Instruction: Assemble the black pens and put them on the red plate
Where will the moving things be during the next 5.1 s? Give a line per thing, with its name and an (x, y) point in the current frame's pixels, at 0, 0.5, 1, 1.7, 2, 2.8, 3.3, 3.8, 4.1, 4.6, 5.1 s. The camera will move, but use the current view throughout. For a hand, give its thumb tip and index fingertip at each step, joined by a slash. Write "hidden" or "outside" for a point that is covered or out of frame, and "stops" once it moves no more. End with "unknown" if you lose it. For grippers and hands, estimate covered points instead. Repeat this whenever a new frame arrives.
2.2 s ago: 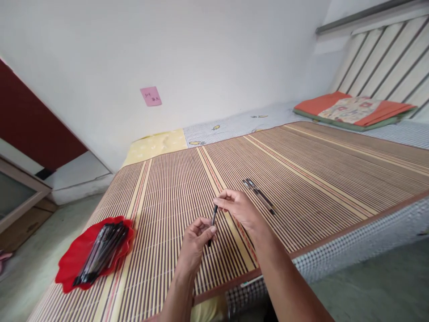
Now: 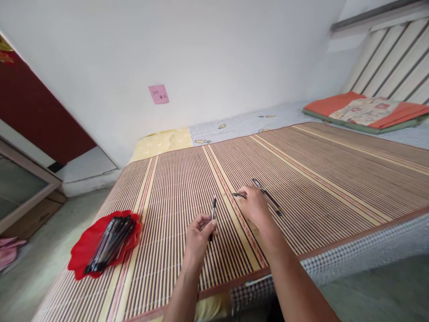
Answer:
black pen: (213, 217) (220, 217) (220, 217) (137, 220) (104, 247) (105, 245) (105, 245) hidden hidden hidden hidden
clear and black pen cap: (239, 195) (235, 186) (224, 201) (136, 204) hidden hidden hidden hidden hidden hidden hidden
black pen barrel: (272, 203) (272, 203) (272, 203) (272, 203) (272, 203) (272, 203) (272, 203) (272, 203) (272, 203) (269, 197) (227, 216)
left hand: (218, 219)/(213, 222) (224, 224)/(219, 225) (223, 223)/(222, 224) (141, 226)/(140, 226) (100, 245)/(101, 244) (102, 242)/(105, 240) (100, 243)/(105, 240) (97, 221)/(102, 217) (168, 208)/(171, 202) (180, 213)/(183, 210) (184, 213)/(186, 211)
right hand: (240, 196)/(238, 196) (233, 186)/(234, 185) (223, 202)/(224, 199) (230, 196)/(231, 201) (228, 200)/(229, 203) (231, 200)/(232, 205) (231, 199)/(231, 204) (225, 207)/(226, 211) (247, 194)/(243, 195) (267, 202)/(267, 202) (224, 214)/(228, 213)

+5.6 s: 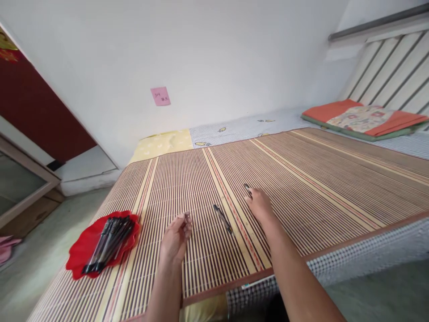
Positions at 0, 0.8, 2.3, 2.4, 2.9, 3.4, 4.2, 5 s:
black pen barrel: (223, 219) (223, 219) (202, 228) (203, 227) (204, 226) (207, 226) (212, 229) (214, 230)
thin black pen refill: (225, 218) hidden (215, 217) (215, 214) (220, 214) (230, 207) (232, 199) (217, 212)
clear and black pen cap: (248, 189) (231, 200) (229, 199) (229, 199) (229, 199) (229, 199) (229, 199) hidden
left hand: (186, 215)/(189, 215) (186, 214)/(189, 215) (215, 220)/(212, 226) (215, 222)/(212, 227) (219, 224)/(215, 227) (209, 215)/(218, 214) (219, 221)/(225, 216) (217, 220)/(225, 221)
right hand: (247, 196)/(248, 190) (225, 212)/(227, 215) (211, 207)/(217, 212) (210, 207)/(217, 211) (221, 196)/(218, 200) (235, 187)/(233, 189) (246, 181)/(243, 181) (216, 207)/(213, 208)

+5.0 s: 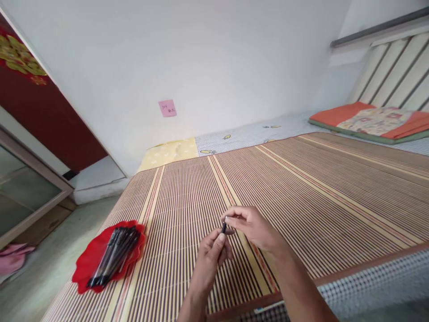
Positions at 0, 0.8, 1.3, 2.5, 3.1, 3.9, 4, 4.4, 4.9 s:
clear and black pen cap: hidden hidden hidden hidden (231, 211) (225, 219) (225, 220) (227, 224) (220, 221)
left hand: (225, 231)/(233, 233) (225, 231)/(234, 236) (224, 231)/(233, 235) (222, 229)/(226, 232) (219, 229)/(224, 230) (224, 230)/(227, 237) (223, 230)/(226, 235) (227, 234)/(227, 231) (222, 231)/(220, 230)
right hand: (223, 217)/(220, 219) (221, 218)/(224, 221) (222, 215)/(223, 220) (233, 208)/(229, 208) (235, 215)/(231, 212) (224, 224)/(225, 223) (223, 225)/(224, 223) (225, 216)/(228, 222) (219, 221)/(222, 227)

